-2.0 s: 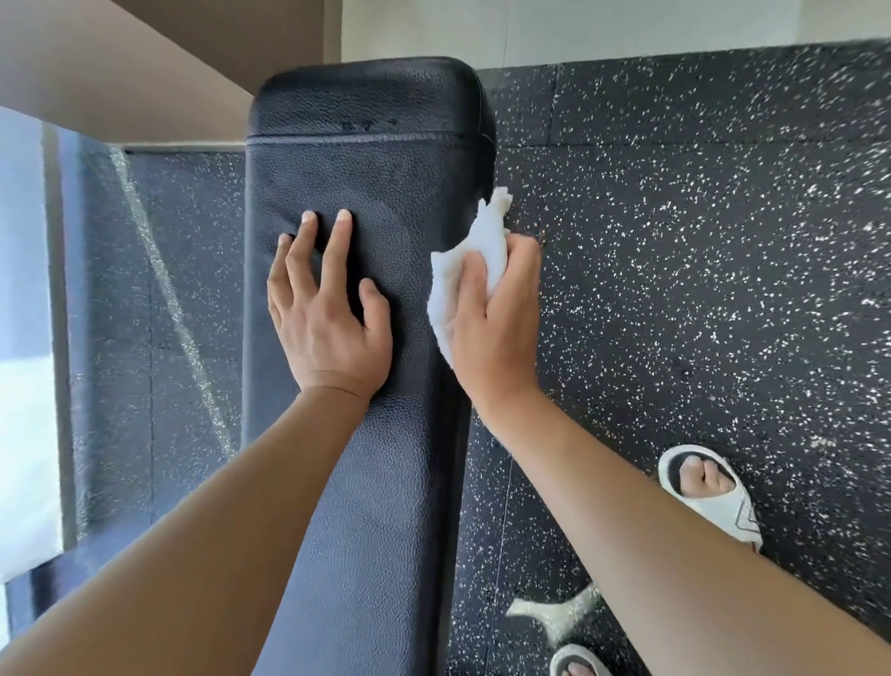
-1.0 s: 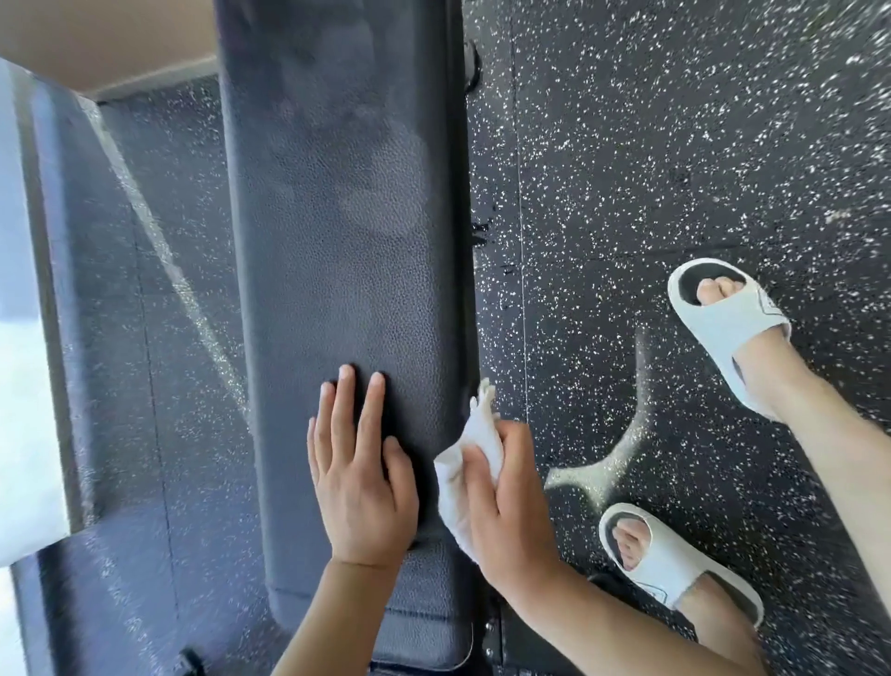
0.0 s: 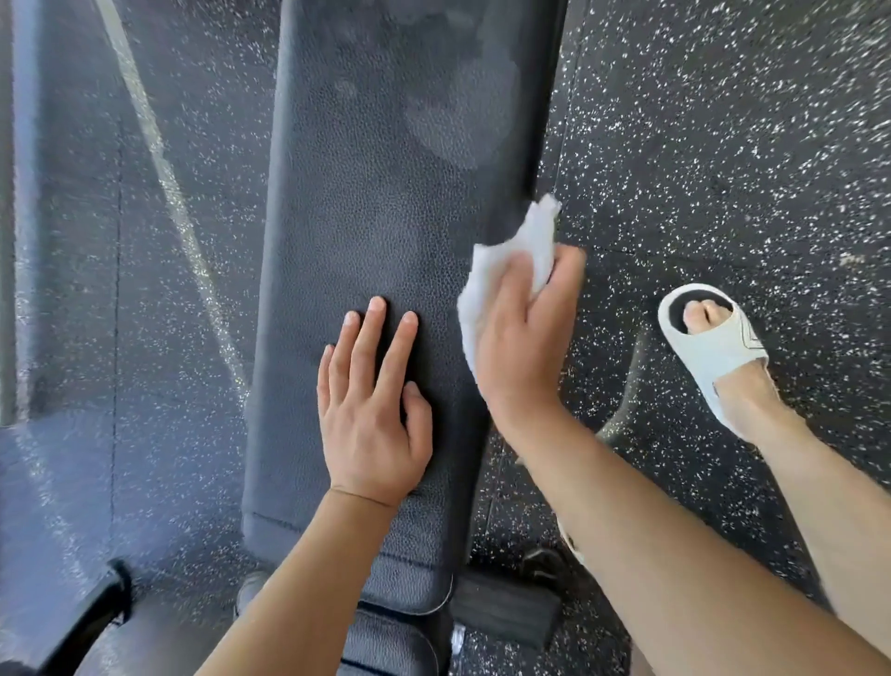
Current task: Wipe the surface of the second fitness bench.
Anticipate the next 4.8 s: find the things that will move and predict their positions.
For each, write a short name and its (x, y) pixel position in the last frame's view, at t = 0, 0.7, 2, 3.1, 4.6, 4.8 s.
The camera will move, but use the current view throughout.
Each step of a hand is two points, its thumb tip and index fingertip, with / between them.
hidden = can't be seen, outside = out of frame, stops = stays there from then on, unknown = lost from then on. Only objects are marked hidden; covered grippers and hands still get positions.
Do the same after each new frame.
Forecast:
white towel: (501, 276) (354, 235) (290, 372) (227, 338) outside outside
left hand: (405, 383)/(401, 315) (347, 391)/(296, 372) (318, 524)/(305, 506) (315, 467)/(291, 476) (304, 44)/(295, 50) (305, 43)/(295, 51)
right hand: (521, 256)/(523, 265) (378, 240)/(369, 216) (304, 366)/(292, 351) (203, 367)/(236, 345) outside outside

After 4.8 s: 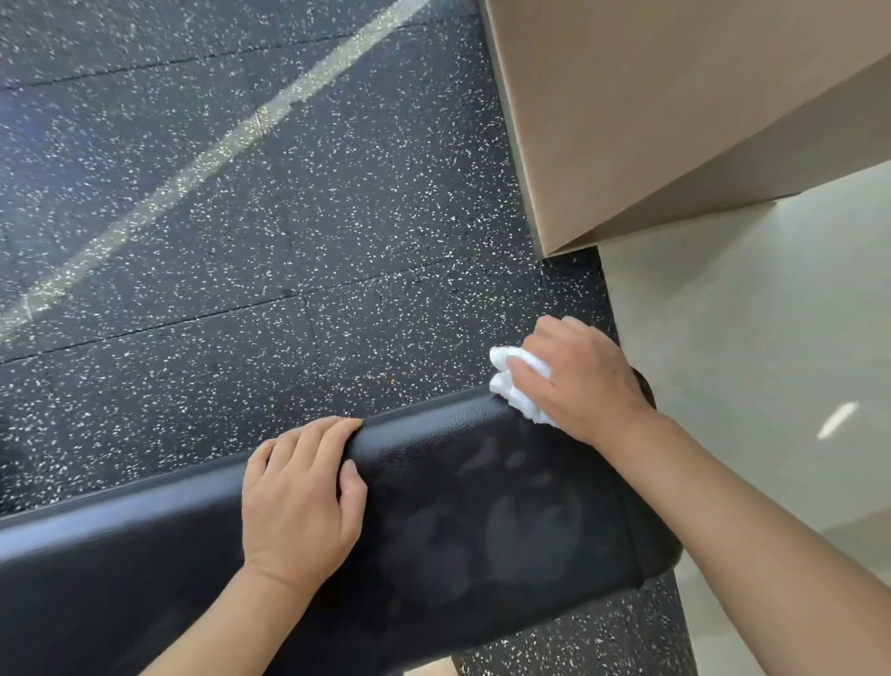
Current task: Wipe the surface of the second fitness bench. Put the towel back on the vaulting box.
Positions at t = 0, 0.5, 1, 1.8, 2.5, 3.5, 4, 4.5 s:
white towel: (518, 383) (357, 429) (88, 516) outside hidden hidden hidden hidden
left hand: (344, 462)/(349, 424) (334, 469)/(336, 433) (40, 567)/(60, 508) outside unknown
right hand: (516, 357)/(536, 375) (366, 401)/(391, 420) (103, 483)/(133, 497) outside unknown

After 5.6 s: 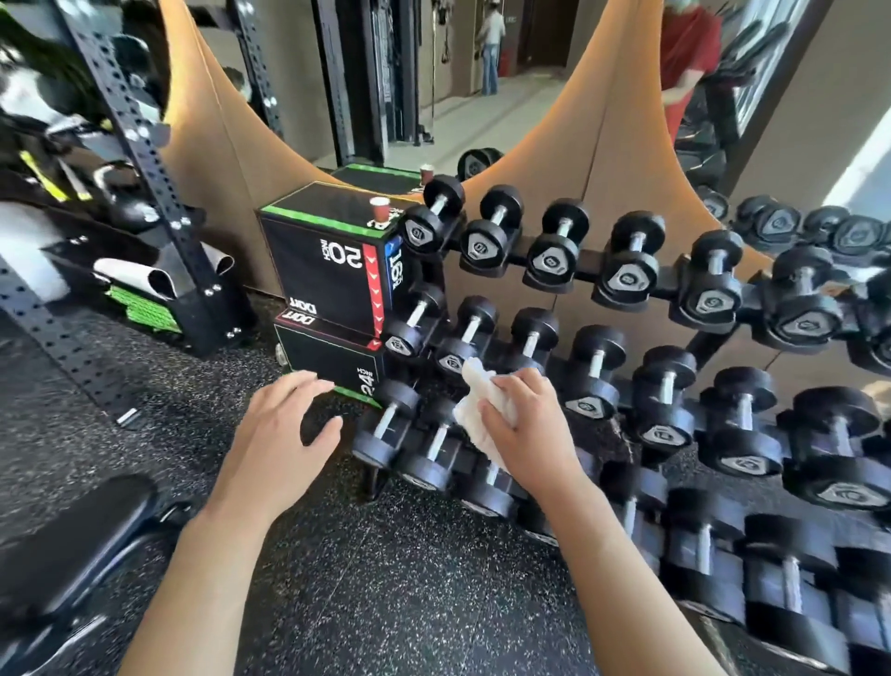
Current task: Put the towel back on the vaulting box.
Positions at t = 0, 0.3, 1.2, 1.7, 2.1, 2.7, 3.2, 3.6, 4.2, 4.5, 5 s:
white towel: (480, 404) (424, 379) (171, 333) (142, 300) (219, 248) (268, 215) (258, 194) (255, 185) (302, 171) (315, 173) (313, 179)
left hand: (333, 417)/(329, 385) (276, 413)/(268, 384) (21, 362)/(8, 331) (10, 339)/outside (118, 256)/(99, 238) (189, 216)/(181, 200) (188, 186)/(186, 172) (193, 183)/(192, 172) (245, 163)/(244, 154) (262, 165)/(262, 155) (280, 162)/(285, 154)
right hand: (486, 401)/(493, 381) (430, 380)/(432, 363) (172, 326)/(177, 317) (141, 292)/(147, 288) (222, 243)/(223, 239) (270, 210)/(272, 208) (261, 189)/(264, 187) (258, 181)/(259, 179) (305, 167)/(307, 166) (318, 170)/(319, 169) (316, 174)/(317, 175)

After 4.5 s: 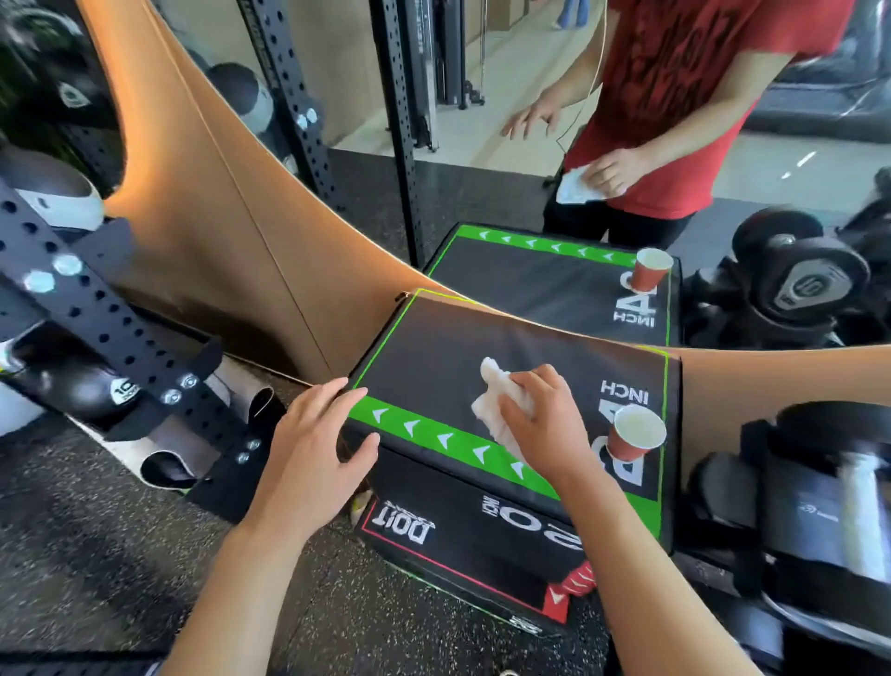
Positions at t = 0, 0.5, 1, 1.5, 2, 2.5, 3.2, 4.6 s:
white towel: (498, 404) (468, 378) (446, 394) (479, 393) (480, 408) (470, 407) (491, 361) (464, 394)
left hand: (370, 435)/(363, 389) (393, 361)/(397, 328) (402, 356)/(413, 330) (438, 374)/(448, 352) (460, 402)/(471, 385) (441, 395)/(449, 389) (465, 393)/(484, 366) (402, 387)/(410, 382)
right hand: (508, 396)/(504, 384) (473, 364)/(472, 362) (446, 382)/(448, 381) (490, 379)/(495, 375) (510, 405)/(506, 395) (503, 405)/(499, 400) (479, 382)/(476, 379) (511, 402)/(539, 393)

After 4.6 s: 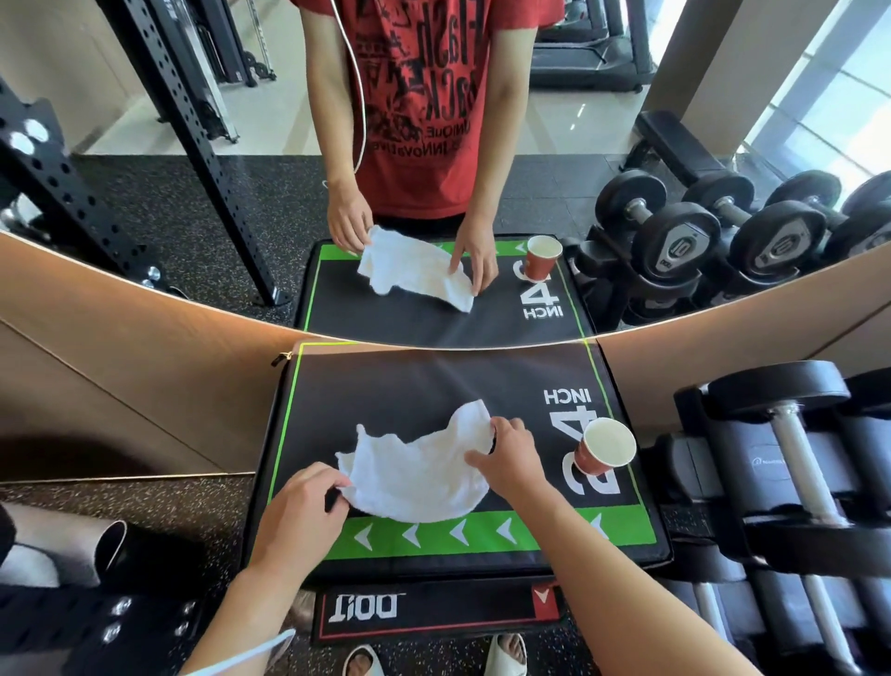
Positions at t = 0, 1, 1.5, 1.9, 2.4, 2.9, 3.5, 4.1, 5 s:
white towel: (418, 471) (437, 481) (445, 474) (445, 480) (452, 497) (445, 452) (446, 451) (453, 452) (440, 464)
left hand: (341, 499)/(349, 491) (415, 494)/(426, 468) (417, 522)/(424, 495) (419, 480)/(437, 442) (454, 516)/(438, 465) (441, 460)/(427, 418) (436, 559)/(431, 545) (429, 553)/(429, 544) (414, 520)/(420, 522)
right hand: (470, 456)/(492, 431) (506, 451)/(516, 453) (499, 393)/(490, 380) (455, 496)/(457, 464) (474, 512)/(478, 463) (452, 451)/(457, 404) (486, 532)/(481, 526) (527, 549)/(512, 543) (502, 528)/(488, 516)

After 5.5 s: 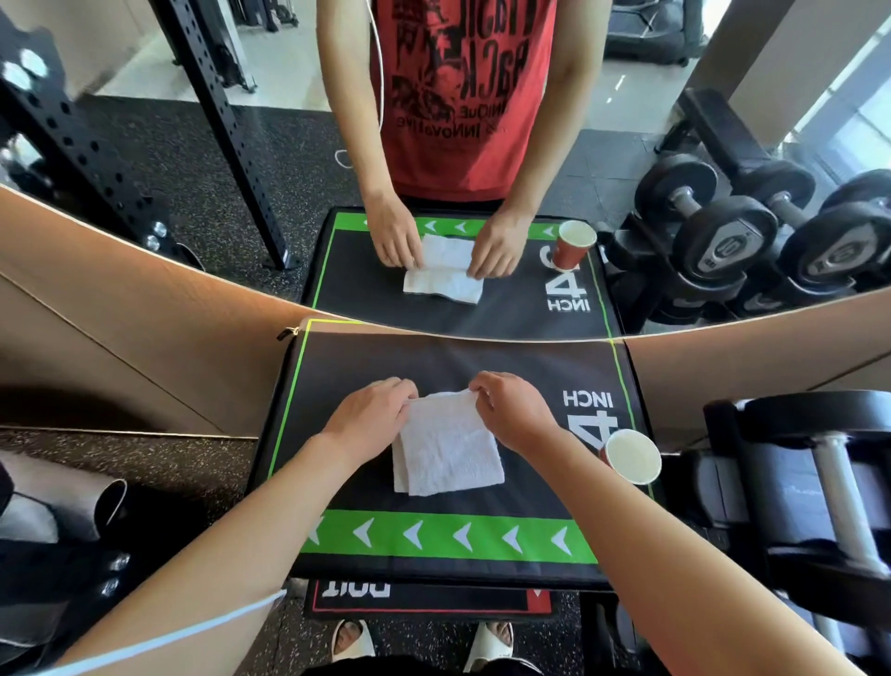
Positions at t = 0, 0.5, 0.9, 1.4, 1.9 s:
white towel: (447, 443) (443, 432) (410, 426) (348, 383) (341, 375)
left hand: (403, 399)/(409, 403) (444, 483)/(449, 442) (395, 458)/(411, 429) (327, 411)/(348, 384) (314, 407)/(325, 374)
right hand: (487, 391)/(475, 388) (475, 463)/(464, 430) (440, 460)/(429, 424) (367, 414)/(365, 380) (360, 411)/(359, 380)

